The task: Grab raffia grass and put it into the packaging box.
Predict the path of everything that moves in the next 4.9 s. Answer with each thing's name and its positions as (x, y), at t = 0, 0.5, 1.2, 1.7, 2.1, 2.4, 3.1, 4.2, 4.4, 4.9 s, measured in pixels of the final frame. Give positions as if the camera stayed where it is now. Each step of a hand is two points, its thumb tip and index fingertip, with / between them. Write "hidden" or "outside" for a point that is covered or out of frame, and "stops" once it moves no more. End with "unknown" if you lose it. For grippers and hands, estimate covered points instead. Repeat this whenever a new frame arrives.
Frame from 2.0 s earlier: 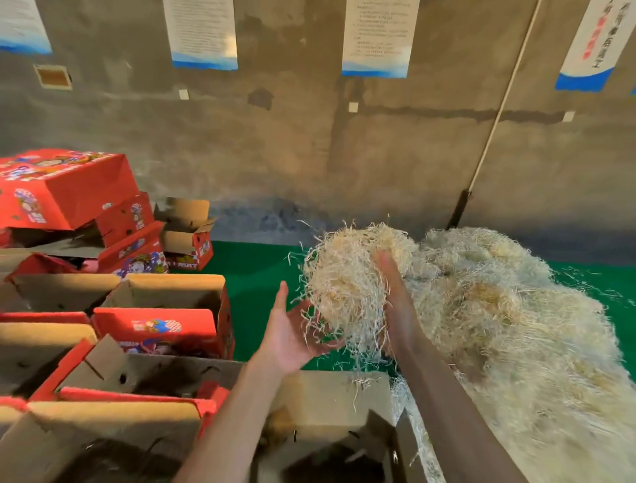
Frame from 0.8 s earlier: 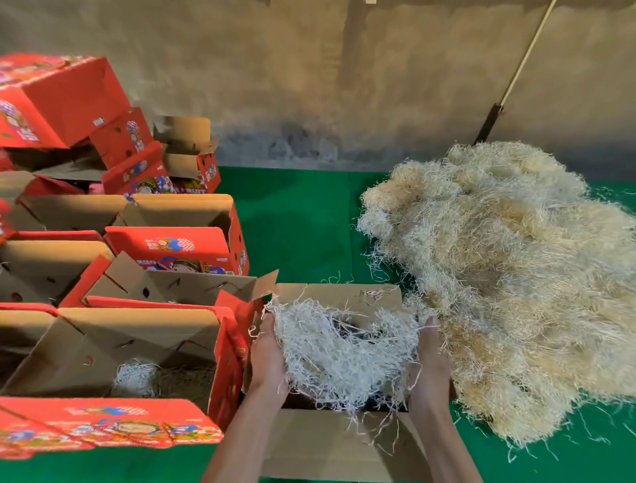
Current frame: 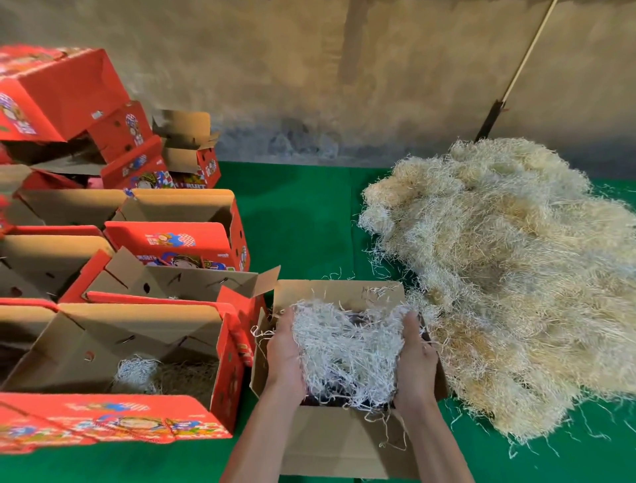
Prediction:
bunch of pale raffia grass: (348, 354) (343, 339) (352, 365) (343, 358) (336, 351) (339, 365) (349, 358) (328, 344) (338, 343) (339, 352)
left hand: (294, 305)/(296, 314) (317, 314)/(325, 319) (319, 323)/(331, 327) (323, 311)/(322, 306) (269, 301)/(280, 311) (326, 313)/(329, 325) (295, 319)/(308, 315) (296, 313)/(319, 312) (336, 325)/(334, 319) (325, 321)/(321, 338)
right hand: (413, 313)/(394, 353) (379, 343)/(358, 344) (383, 331)/(371, 356) (367, 321)/(352, 326) (433, 305)/(407, 335) (351, 313)/(362, 304) (403, 321)/(382, 337) (375, 311)/(369, 316) (367, 313)/(362, 311) (364, 312)/(355, 315)

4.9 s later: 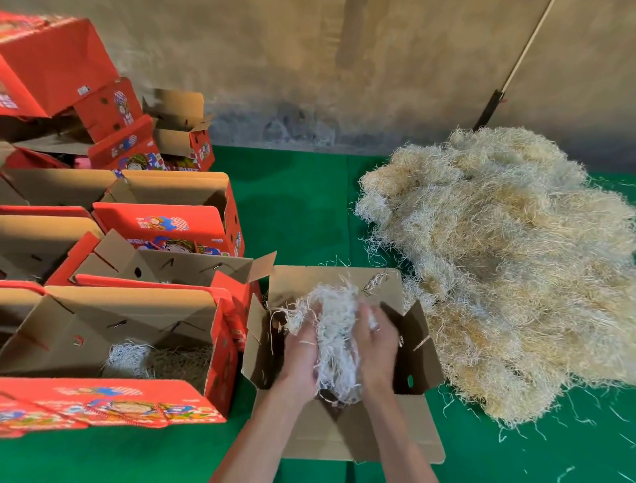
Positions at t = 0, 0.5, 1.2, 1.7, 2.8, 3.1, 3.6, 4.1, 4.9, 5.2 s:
bunch of pale raffia grass: (335, 339) (336, 334) (339, 340) (348, 348) (341, 341) (345, 336) (341, 358) (331, 351) (328, 364) (331, 352)
left hand: (322, 308)/(317, 325) (271, 297)/(268, 321) (264, 298)/(262, 318) (337, 290)/(325, 289) (322, 297)/(319, 300) (276, 290)/(278, 294) (341, 315)/(332, 335) (299, 312)/(296, 333) (299, 375)/(304, 368) (336, 351)/(330, 330)
right hand: (362, 299)/(351, 302) (414, 296)/(404, 291) (413, 297)/(397, 291) (387, 275)/(355, 297) (367, 291)/(352, 304) (421, 289)/(395, 327) (354, 316)/(351, 308) (357, 297)/(357, 296) (357, 355)/(354, 355) (341, 350)/(346, 326)

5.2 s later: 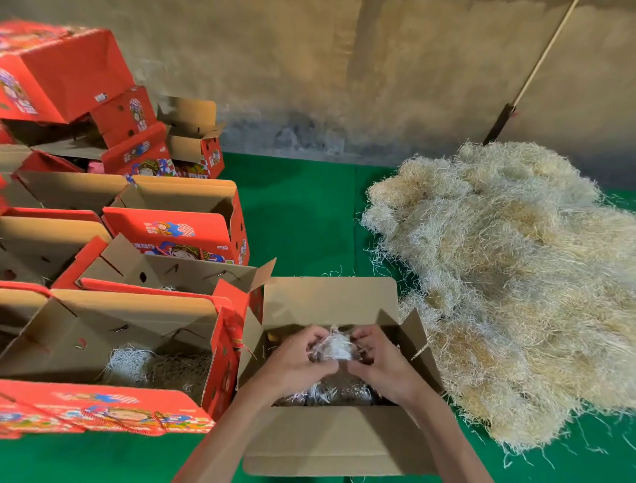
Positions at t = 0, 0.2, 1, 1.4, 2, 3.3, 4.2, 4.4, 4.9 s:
bunch of pale raffia grass: (333, 367) (336, 377) (335, 360) (332, 368) (340, 362) (323, 378) (326, 374) (328, 373) (330, 368)
left hand: (337, 366)/(332, 343) (338, 327)/(341, 335) (308, 300)/(310, 318) (304, 314)/(309, 326) (311, 315)/(318, 325) (301, 384)/(309, 367) (307, 333)/(305, 355) (313, 343)/(307, 362) (304, 334)/(299, 341)
right hand: (342, 365)/(349, 340) (351, 330)/(341, 341) (364, 298)/(370, 344) (377, 310)/(358, 358) (371, 310)/(365, 351) (343, 383)/(337, 370) (345, 340)/(345, 360) (347, 340)/(346, 361) (353, 342)/(356, 354)

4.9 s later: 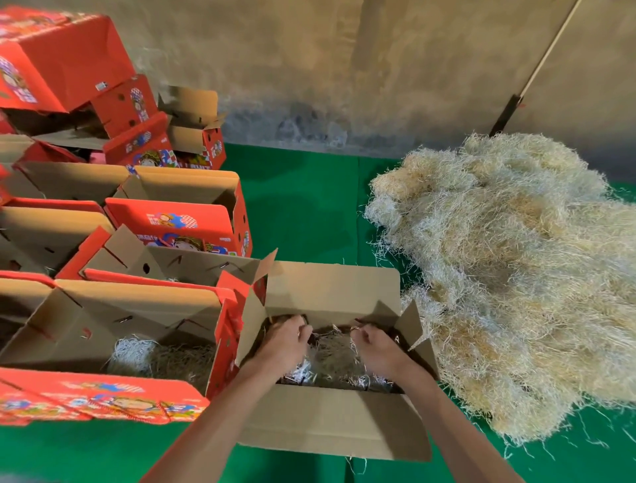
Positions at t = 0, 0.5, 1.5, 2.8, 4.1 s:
bunch of pale raffia grass: (333, 359) (334, 368) (338, 376) (328, 379) (332, 379)
left hand: (307, 325)/(302, 332) (317, 368)/(318, 369) (296, 383)/(294, 371) (289, 383)/(294, 369) (296, 380)/(302, 358)
right hand: (356, 333)/(359, 346) (352, 367)/(348, 360) (367, 390)/(374, 375) (355, 398)/(349, 381) (357, 384)/(356, 374)

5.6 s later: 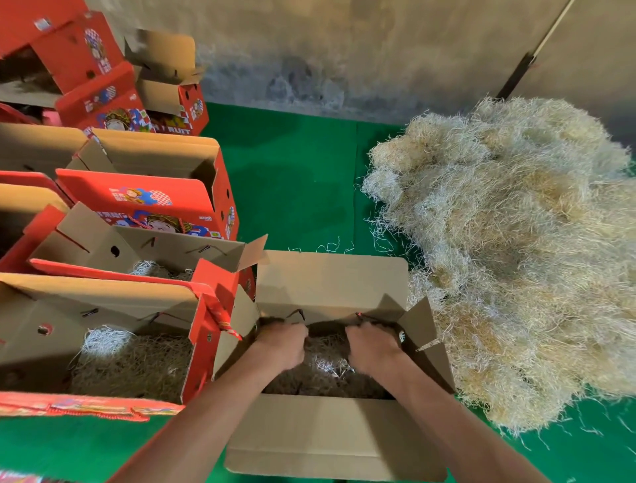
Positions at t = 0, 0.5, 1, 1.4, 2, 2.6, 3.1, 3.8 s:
bunch of pale raffia grass: (328, 365) (331, 364) (332, 358) (329, 359) (337, 315) (337, 308) (362, 237) (271, 213)
open red cardboard packaging box: (332, 359) (332, 359) (332, 359) (332, 359) (345, 307) (348, 305) (364, 217) (258, 189)
left hand: (298, 343)/(303, 339) (300, 353)/(301, 345) (296, 356)/(291, 349) unknown
right hand: (351, 352)/(353, 340) (366, 347)/(360, 337) (370, 358)/(368, 349) (373, 367)/(371, 361) (373, 293)/(376, 295) (418, 269)/(420, 280) (434, 226)/(428, 232) (322, 193)/(321, 200)

